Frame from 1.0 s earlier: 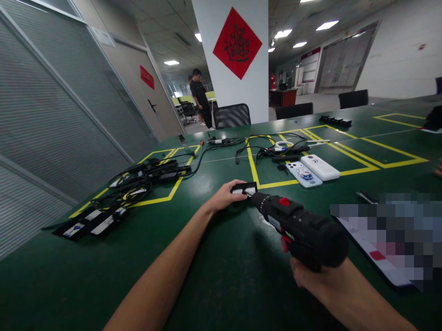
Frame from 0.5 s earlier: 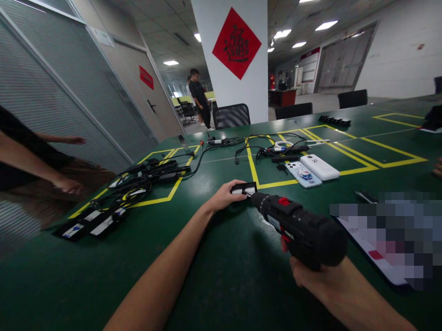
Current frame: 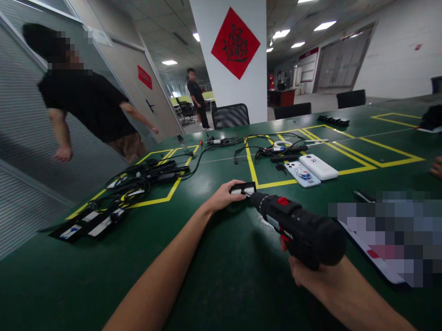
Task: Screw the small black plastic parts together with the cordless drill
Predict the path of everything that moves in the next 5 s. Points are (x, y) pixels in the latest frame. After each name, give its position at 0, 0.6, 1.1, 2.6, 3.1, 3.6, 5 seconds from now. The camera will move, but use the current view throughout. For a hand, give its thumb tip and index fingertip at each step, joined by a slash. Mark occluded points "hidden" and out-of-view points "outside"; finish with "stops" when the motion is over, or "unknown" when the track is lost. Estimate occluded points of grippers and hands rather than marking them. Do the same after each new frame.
right hand: (291, 266)/(286, 262) (291, 262)/(286, 254) (292, 263)/(285, 253) (292, 263)/(286, 256) (292, 264)/(286, 252) (293, 264)/(287, 254) (292, 263)/(289, 260)

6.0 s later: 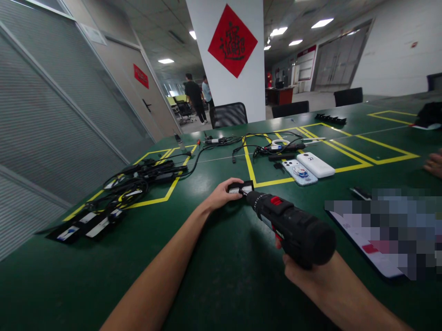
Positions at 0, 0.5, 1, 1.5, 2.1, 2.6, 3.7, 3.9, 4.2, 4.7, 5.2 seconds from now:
black and red cordless drill: (294, 227) (294, 228) (296, 227) (306, 242) (299, 233) (297, 232) (295, 227) stops
right hand: (289, 265)/(286, 263) (289, 262)/(287, 262) (287, 262)/(283, 255) (299, 272)/(283, 249) (291, 264)/(285, 250) (290, 261)/(282, 250) (288, 259)/(282, 249) stops

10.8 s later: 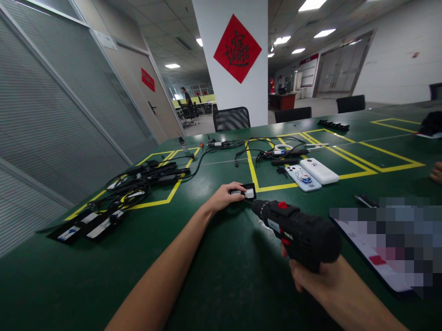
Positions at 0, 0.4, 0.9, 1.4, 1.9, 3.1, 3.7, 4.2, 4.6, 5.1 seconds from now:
black and red cordless drill: (301, 233) (301, 232) (301, 232) (301, 232) (302, 230) (303, 231) (304, 230) (329, 242) (281, 260) (255, 241)
left hand: (244, 198)/(247, 191) (244, 198)/(247, 192) (244, 198)/(247, 191) (243, 198)/(247, 192) (243, 198)/(247, 192) (243, 198)/(247, 193) (243, 198)/(246, 193) (243, 198)/(247, 192) (242, 199)/(246, 187) (245, 207)/(244, 187)
right hand: (294, 267)/(285, 255) (294, 266)/(287, 257) (293, 264)/(286, 256) (294, 264)/(287, 258) (292, 261)/(286, 258) (293, 263)/(287, 255) (293, 264)/(286, 259) (315, 276)/(303, 256) (297, 295)/(294, 231) (249, 261)/(263, 219)

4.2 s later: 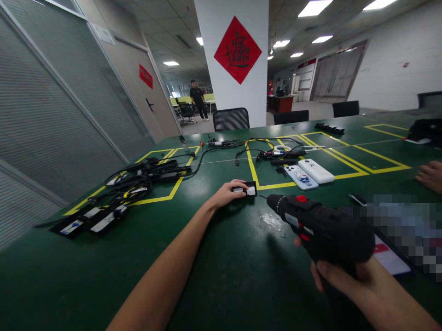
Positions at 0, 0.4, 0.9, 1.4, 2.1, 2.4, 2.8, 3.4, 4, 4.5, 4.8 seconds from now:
black and red cordless drill: (326, 233) (282, 252) (257, 235) (257, 240) stops
white plastic insert: (249, 190) (249, 191) (247, 192) (249, 192) (238, 192) (242, 191) (248, 190) hidden hidden hidden hidden
left hand: (245, 195)/(249, 190) (245, 196)/(248, 185) (247, 203)/(246, 184) (245, 199)/(249, 188) (246, 193)/(245, 181) (251, 200)/(249, 178) (248, 198)/(248, 185) (264, 210)/(268, 204) (263, 208)/(267, 209) (262, 205)/(265, 208) (262, 204)/(263, 205)
right hand: (315, 259)/(303, 244) (297, 278)/(295, 223) (253, 251)/(265, 214) (254, 172)/(253, 174) (242, 179)/(237, 172) (248, 176)/(245, 173) (261, 194)/(264, 192) (267, 200)/(261, 200) stops

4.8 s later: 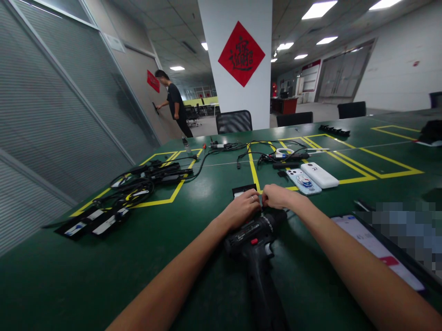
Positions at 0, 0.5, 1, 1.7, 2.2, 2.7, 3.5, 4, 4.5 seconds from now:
black plastic housing: (244, 189) (244, 189) (244, 189) (246, 192) (245, 193) (242, 193) hidden hidden (82, 287)
white plastic insert: hidden hidden hidden (250, 194) (248, 195) (245, 190) (253, 188) (253, 191) (241, 190)
left hand: (262, 209)/(263, 211) (259, 205)/(263, 209) (256, 202)/(260, 203) (244, 193)/(246, 190) (240, 193)/(241, 186) (245, 198)/(247, 187) unknown
right hand: (268, 203)/(265, 206) (269, 207)/(266, 209) (259, 196)/(261, 198) (266, 195)/(264, 193) (269, 194)/(266, 190) (254, 194)/(252, 191) (259, 187)/(261, 189) (259, 190)/(260, 189) (250, 195)/(250, 191)

